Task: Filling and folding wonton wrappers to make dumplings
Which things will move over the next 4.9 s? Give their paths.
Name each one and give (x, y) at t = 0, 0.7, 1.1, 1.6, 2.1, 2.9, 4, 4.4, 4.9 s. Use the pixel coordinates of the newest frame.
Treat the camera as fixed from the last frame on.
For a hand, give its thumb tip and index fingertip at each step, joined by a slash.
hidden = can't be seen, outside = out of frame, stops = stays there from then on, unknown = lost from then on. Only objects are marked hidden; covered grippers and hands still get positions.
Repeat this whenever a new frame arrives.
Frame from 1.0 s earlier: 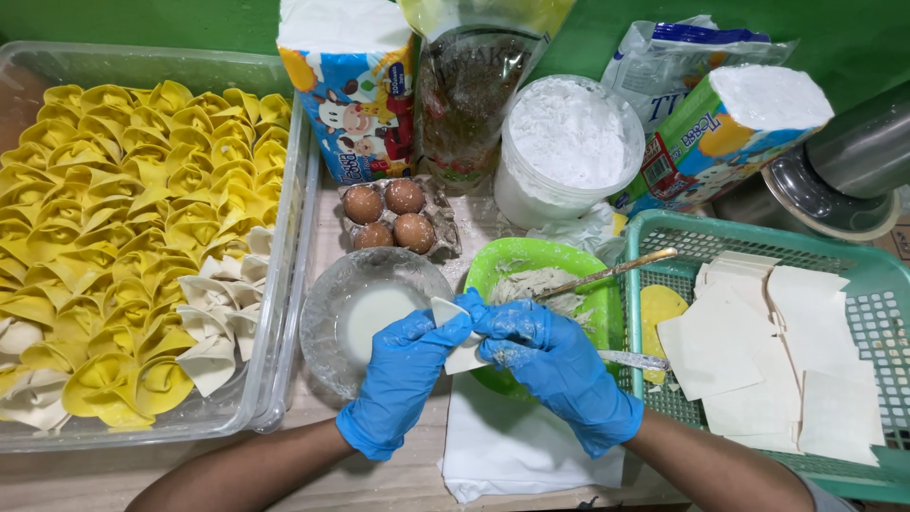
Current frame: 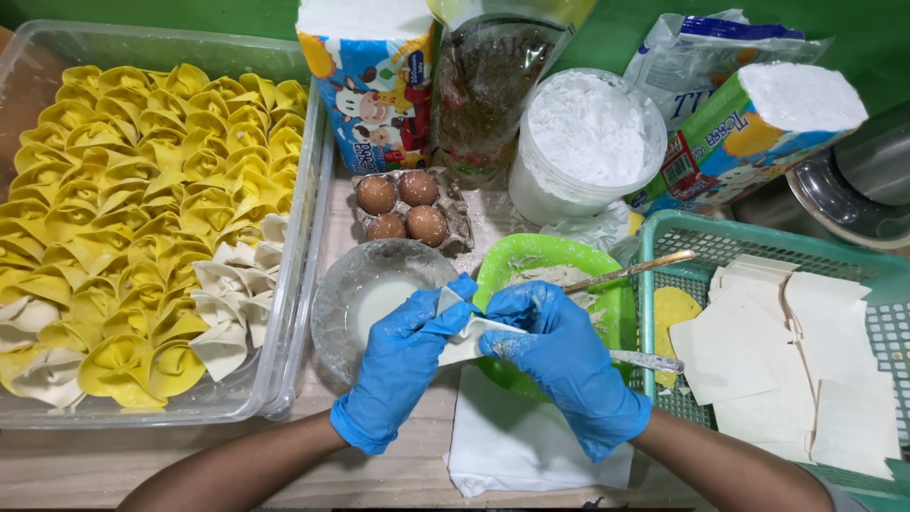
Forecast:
white wonton dumpling: (469, 330) (398, 316) (404, 329) (407, 338) (407, 325) (420, 334) (417, 280) (254, 320) (237, 324)
left hand: (464, 311)/(470, 288) (379, 301)/(393, 271) (391, 310)/(399, 288) (398, 317)/(405, 299) (397, 315)/(392, 287) (423, 331)/(428, 302) (354, 411)/(319, 321) (145, 410)/(185, 384) (195, 391)/(219, 389)
right hand: (484, 337)/(488, 313) (439, 292)/(430, 282) (443, 289)/(424, 286) (412, 316)/(382, 294) (420, 317)/(410, 301) (431, 325)/(425, 274) (434, 255)/(411, 268) (286, 316)/(265, 325) (296, 306)/(276, 311)

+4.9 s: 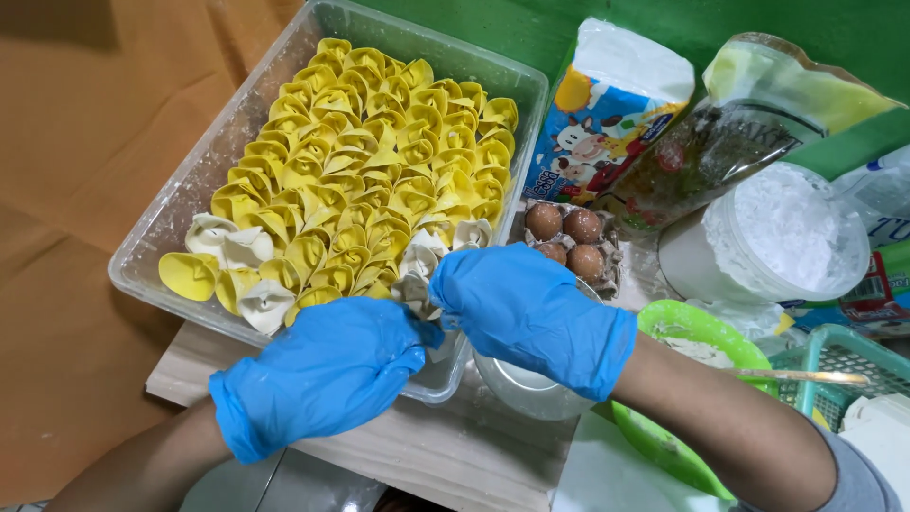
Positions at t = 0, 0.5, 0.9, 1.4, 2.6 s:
left hand: (412, 360)/(417, 363) (409, 350)/(415, 345) (418, 361)/(436, 326) (478, 369)/(469, 356) (600, 433)/(610, 425)
right hand: (480, 305)/(463, 304) (460, 300)/(452, 304) (450, 298)/(451, 302) (547, 294)/(592, 182) outside

